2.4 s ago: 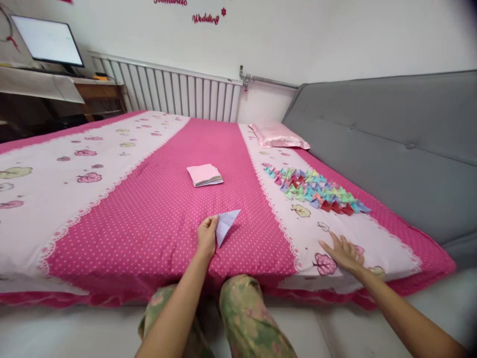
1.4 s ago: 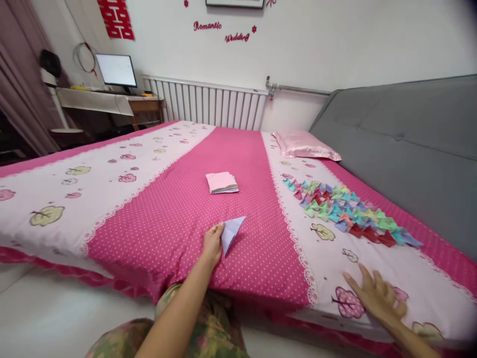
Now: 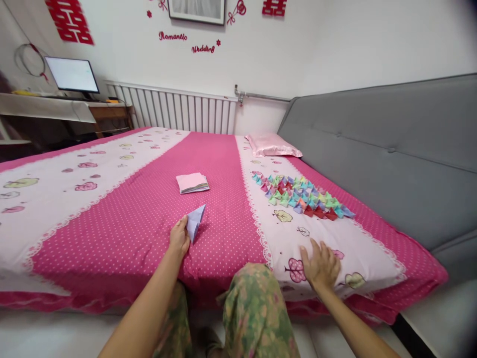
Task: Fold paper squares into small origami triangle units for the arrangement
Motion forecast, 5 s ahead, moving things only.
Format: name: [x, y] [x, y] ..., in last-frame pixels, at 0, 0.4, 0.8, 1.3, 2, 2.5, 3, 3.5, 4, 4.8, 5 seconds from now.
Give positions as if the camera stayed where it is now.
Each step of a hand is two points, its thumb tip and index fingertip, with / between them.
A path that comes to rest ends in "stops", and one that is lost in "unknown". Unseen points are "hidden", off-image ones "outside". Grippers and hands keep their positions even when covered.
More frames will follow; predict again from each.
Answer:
lavender folded origami paper: [195, 221] [196, 220] [196, 222] [196, 222] [196, 222] [195, 223] [202, 213] [219, 211] [222, 215] [224, 216] [226, 218]
left hand: [188, 218]/[190, 217] [187, 219]/[189, 217] [188, 218]/[190, 216] [188, 219]/[190, 218] [188, 218]/[188, 219] [187, 219]/[188, 218] [197, 212]/[199, 211] [214, 211]/[219, 210] [217, 212]/[222, 210] stops
right hand: [305, 248]/[314, 240] [305, 248]/[314, 240] [304, 249]/[314, 240] [304, 248]/[313, 240] [303, 249]/[313, 240] [304, 249]/[313, 240] [302, 230]/[303, 231] [224, 192]/[220, 195] [229, 200]/[225, 203] [223, 210]/[221, 207] [222, 216]/[222, 207]

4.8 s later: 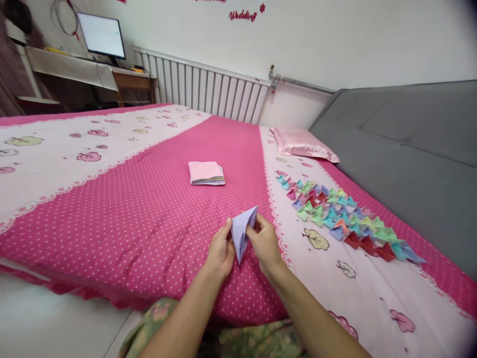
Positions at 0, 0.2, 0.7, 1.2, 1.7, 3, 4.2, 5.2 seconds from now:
lavender folded origami paper: [242, 229] [246, 232] [251, 232] [243, 236] [230, 229] [242, 231] [247, 237] [231, 226]
left hand: [233, 220]/[238, 220] [237, 222]/[242, 224] [242, 226]/[242, 217] [243, 231]/[242, 216] [226, 226]/[224, 208] [251, 240]/[249, 241] [247, 245]/[244, 259] [234, 227]/[236, 226]
right hand: [244, 221]/[241, 216] [241, 229]/[241, 214] [246, 227]/[244, 218] [248, 227]/[240, 216] [243, 239]/[230, 216] [251, 216]/[248, 220] [242, 226]/[240, 226] [244, 221]/[241, 222]

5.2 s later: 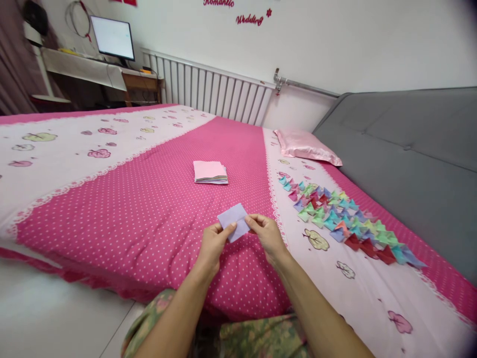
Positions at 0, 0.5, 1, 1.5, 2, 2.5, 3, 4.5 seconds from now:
lavender folded origami paper: [234, 222] [245, 226] [249, 236] [251, 234] [239, 223] stops
left hand: [237, 223]/[238, 223] [239, 223]/[244, 221] [244, 229]/[248, 233] [247, 231]/[250, 234] [232, 220]/[236, 223] [225, 221]/[230, 224] [227, 222]/[230, 225] [235, 222]/[238, 224]
right hand: [246, 218]/[243, 219] [247, 219]/[247, 217] [249, 218]/[247, 218] [250, 216]/[249, 216] [254, 216]/[249, 210] [250, 225]/[241, 216] [246, 224]/[240, 219] [247, 221]/[248, 212]

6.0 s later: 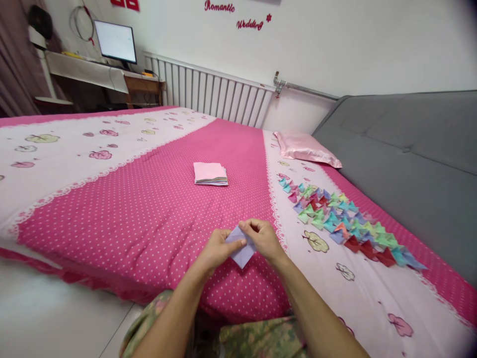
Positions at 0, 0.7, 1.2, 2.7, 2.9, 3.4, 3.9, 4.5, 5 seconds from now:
lavender folded origami paper: [241, 247] [236, 234] [240, 230] [234, 216] [237, 218] [238, 218] [238, 217] [240, 221] [231, 214]
left hand: [249, 241]/[244, 249] [240, 228]/[242, 230] [234, 221]/[237, 234] [234, 222]/[238, 222] [237, 224]/[242, 225] [238, 225]/[243, 224] [236, 226]/[240, 225] [244, 228]/[248, 230] [231, 223]/[238, 221]
right hand: [241, 223]/[241, 234] [244, 225]/[246, 213] [251, 219]/[251, 211] [248, 218]/[249, 208] [246, 221]/[249, 206] [248, 220]/[252, 204] [252, 219]/[253, 206] [250, 222]/[246, 217] [236, 231]/[232, 215]

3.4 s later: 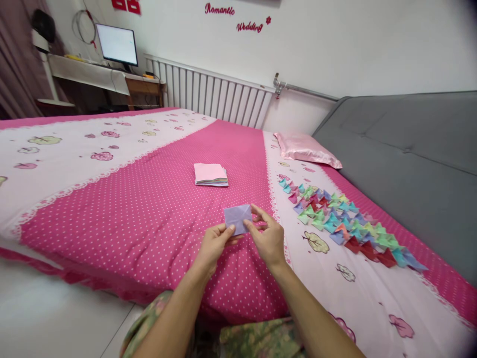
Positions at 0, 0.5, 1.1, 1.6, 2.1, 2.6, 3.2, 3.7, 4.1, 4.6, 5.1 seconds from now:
lavender folded origami paper: [238, 219] [239, 217] [240, 221] [232, 215] [231, 213] [239, 217] [237, 223] [238, 226] [240, 228] [240, 221] [233, 216]
left hand: [239, 225]/[243, 225] [237, 226]/[240, 226] [244, 228]/[248, 230] [232, 224]/[239, 221] [231, 222]/[237, 221] [236, 224]/[244, 223] [235, 224]/[238, 221] [236, 225]/[239, 229] [227, 219]/[238, 225] [242, 230]/[241, 231] [234, 226]/[234, 226]
right hand: [248, 220]/[252, 204] [252, 219]/[253, 207] [250, 223]/[247, 217] [236, 231]/[233, 216] [237, 230]/[232, 214] [248, 218]/[246, 221] [241, 227]/[242, 229] [238, 229]/[236, 228] [239, 229]/[237, 229] [242, 224]/[244, 231] [244, 224]/[244, 219]

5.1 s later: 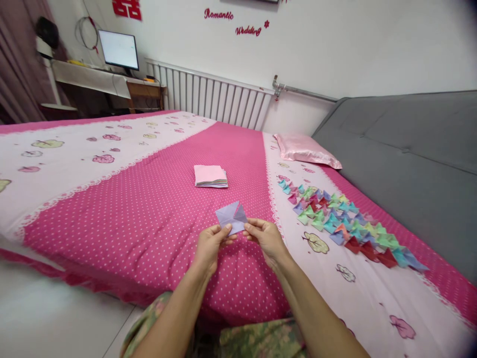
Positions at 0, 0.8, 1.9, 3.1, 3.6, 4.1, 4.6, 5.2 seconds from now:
lavender folded origami paper: [232, 217] [238, 221] [235, 218] [234, 219] [240, 226] [239, 229] [244, 230] [249, 241]
left hand: [233, 226]/[233, 227] [239, 231]/[240, 230] [243, 234]/[243, 229] [240, 231]/[234, 222] [247, 236]/[246, 228] [244, 233]/[238, 223] [242, 232]/[241, 238] [247, 239]/[244, 247]

